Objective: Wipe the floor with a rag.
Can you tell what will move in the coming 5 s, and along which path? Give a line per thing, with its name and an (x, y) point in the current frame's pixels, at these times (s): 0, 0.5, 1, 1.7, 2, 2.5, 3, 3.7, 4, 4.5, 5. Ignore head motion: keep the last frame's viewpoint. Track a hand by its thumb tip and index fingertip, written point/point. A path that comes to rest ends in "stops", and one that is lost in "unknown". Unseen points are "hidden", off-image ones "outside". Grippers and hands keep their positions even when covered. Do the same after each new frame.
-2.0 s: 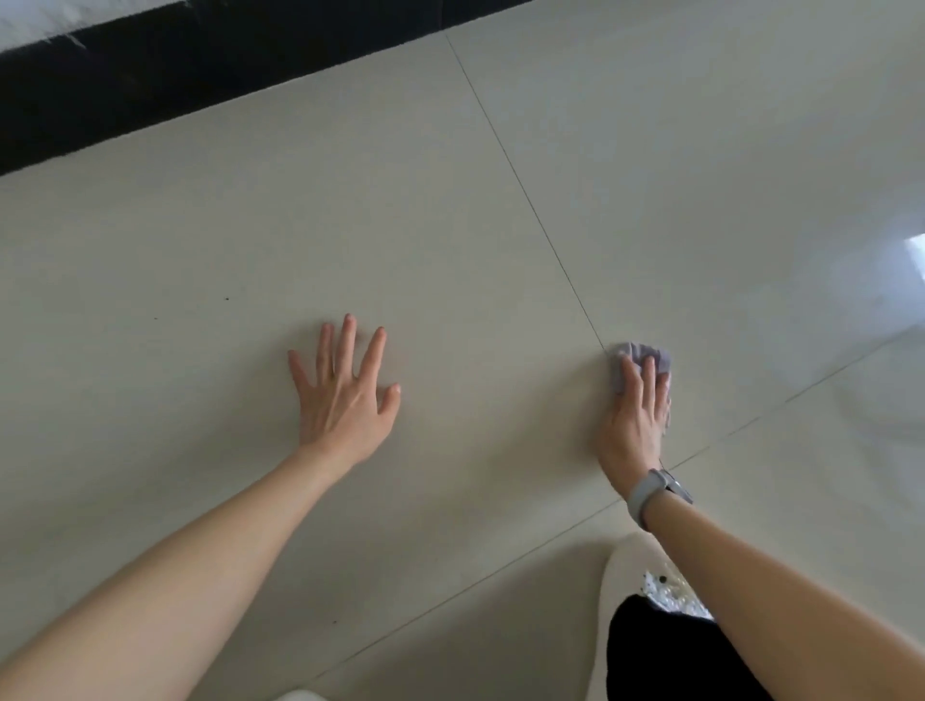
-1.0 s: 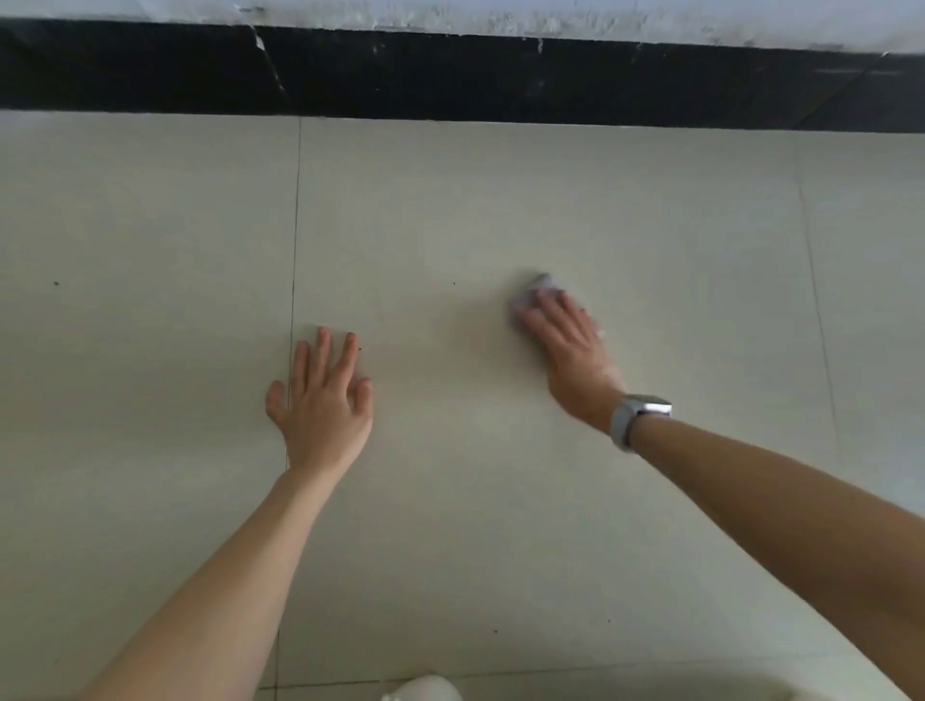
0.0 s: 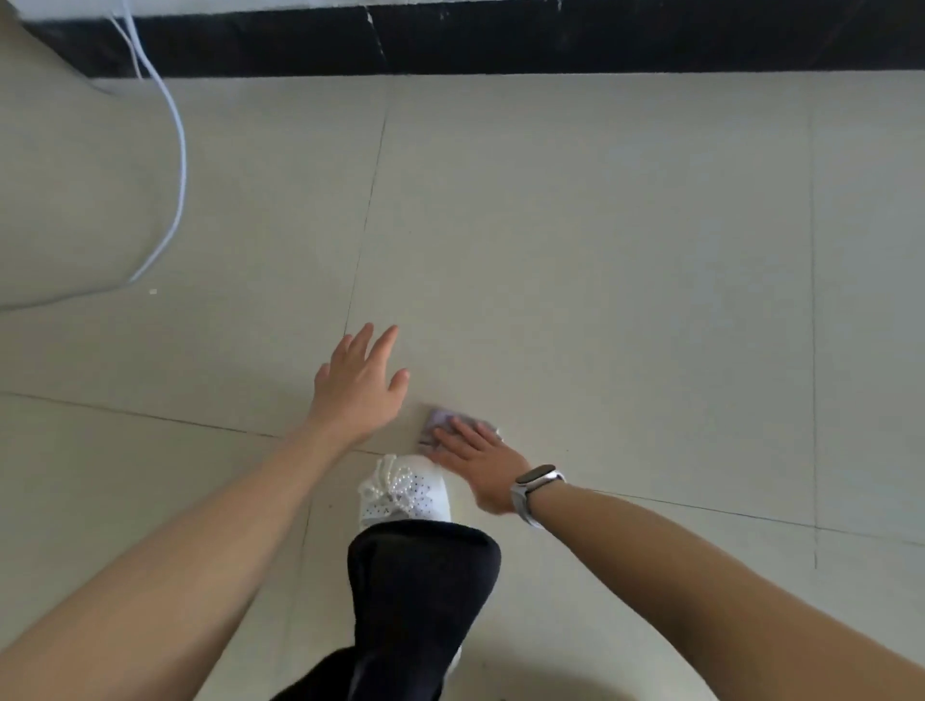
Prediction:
gray-purple rag: (452, 431) (544, 418) (686, 448) (721, 482) outside outside outside outside outside outside outside
left hand: (401, 363)/(389, 319) (462, 422)/(449, 376) (507, 438)/(506, 391) (654, 456)/(663, 368) (650, 451)/(657, 366) (833, 339)/(849, 273) (824, 290)/(781, 243) (785, 273)/(779, 242) (809, 252)/(788, 229) outside outside
right hand: (478, 465)/(423, 434) (539, 462)/(512, 416) (662, 509)/(669, 432) (741, 527)/(703, 480) (923, 478)/outside outside outside (908, 229)/(907, 173) outside outside outside

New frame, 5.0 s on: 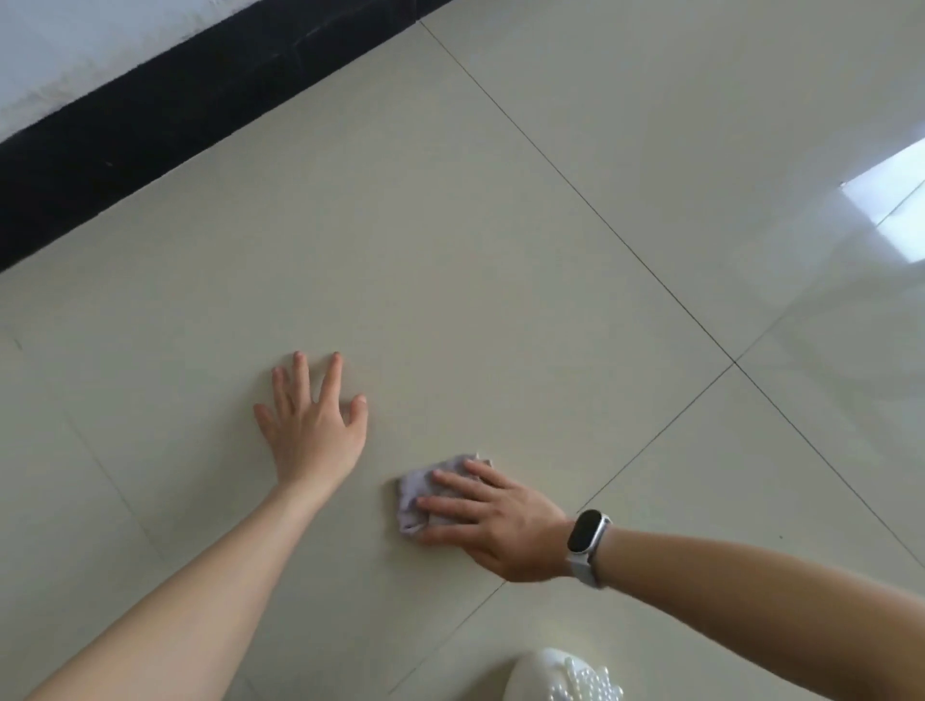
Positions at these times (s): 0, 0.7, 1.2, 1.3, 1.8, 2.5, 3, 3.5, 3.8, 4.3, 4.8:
gray-purple rag: (438, 493) (685, 364) (597, 378) (635, 334) (619, 208) (535, 142) (654, 146) (774, 179) (738, 274) (791, 235) (760, 167)
left hand: (357, 397)/(331, 354) (505, 425)/(480, 366) (548, 291)/(530, 250) (567, 221)/(554, 183) (484, 197)/(474, 145) (474, 163)/(471, 125) (530, 151)/(518, 123) (611, 195)/(601, 165) (680, 202)/(676, 168) (727, 174)/(722, 123) (693, 150)/(701, 109)
right hand: (467, 537)/(426, 522) (677, 396)/(656, 361) (628, 421)/(574, 374) (652, 382)/(605, 325) (604, 245)/(587, 204) (530, 176)/(504, 160) (646, 188)/(622, 151) (748, 213)/(748, 169) (772, 307)/(717, 277) (812, 269)/(773, 240) (774, 202)/(735, 171)

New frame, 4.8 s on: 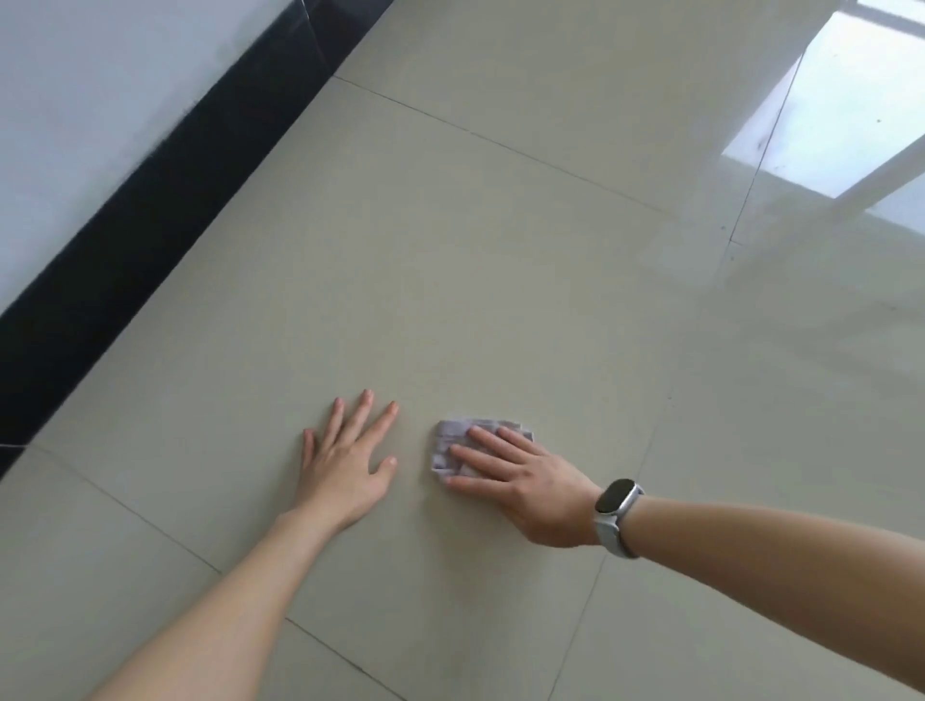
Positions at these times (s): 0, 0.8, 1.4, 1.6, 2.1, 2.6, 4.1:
gray-purple rag: (474, 448) (560, 242) (458, 173) (319, 263) (511, 144) (646, 150) (545, 88)
left hand: (395, 451)/(389, 391) (315, 330)/(304, 278) (273, 308)/(282, 288) (238, 279)/(256, 272) (402, 223)/(383, 186) (494, 206)/(477, 169) (450, 195)/(429, 140)
right hand: (505, 487)/(445, 469) (534, 271)/(540, 231) (436, 198)/(429, 169) (319, 302)/(300, 295) (488, 168)/(482, 143) (627, 178)/(612, 155) (554, 115)/(525, 82)

